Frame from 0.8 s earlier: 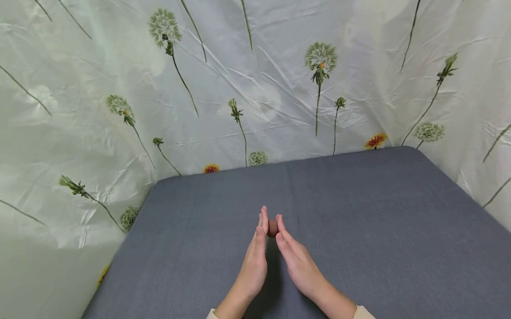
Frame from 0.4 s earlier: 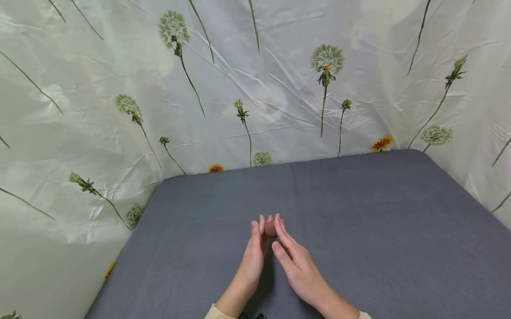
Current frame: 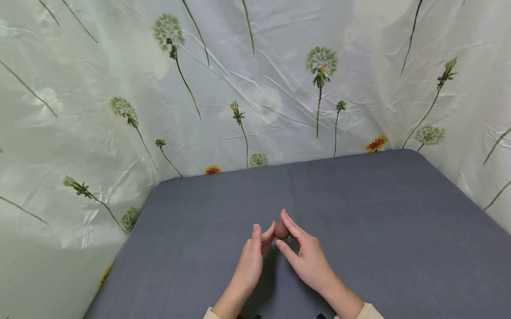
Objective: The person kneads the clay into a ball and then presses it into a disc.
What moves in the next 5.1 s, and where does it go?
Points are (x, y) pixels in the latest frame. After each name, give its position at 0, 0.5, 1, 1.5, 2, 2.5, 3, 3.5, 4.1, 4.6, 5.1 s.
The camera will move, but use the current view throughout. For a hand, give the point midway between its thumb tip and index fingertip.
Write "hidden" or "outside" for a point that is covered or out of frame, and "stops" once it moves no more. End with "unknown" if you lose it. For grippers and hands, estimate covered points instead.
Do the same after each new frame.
brown clay ball: (281, 229) (284, 230) (289, 228) (297, 223) (305, 223) (306, 224) (308, 226) (311, 227) (312, 228) hidden hidden
left hand: (265, 224) (263, 224) (256, 223) (249, 223) (242, 222) (241, 222) (240, 222) (235, 219) (233, 220) (237, 215) (236, 208)
right hand: (275, 228) (276, 230) (282, 227) (292, 223) (300, 222) (303, 226) (308, 228) (309, 229) (302, 212) (273, 211) (269, 215)

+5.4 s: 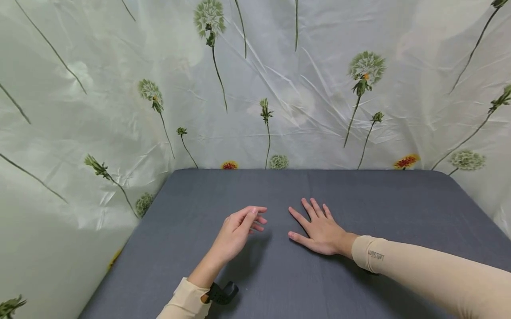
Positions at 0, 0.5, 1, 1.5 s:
left hand: (262, 211) (260, 206) (256, 203) (255, 203)

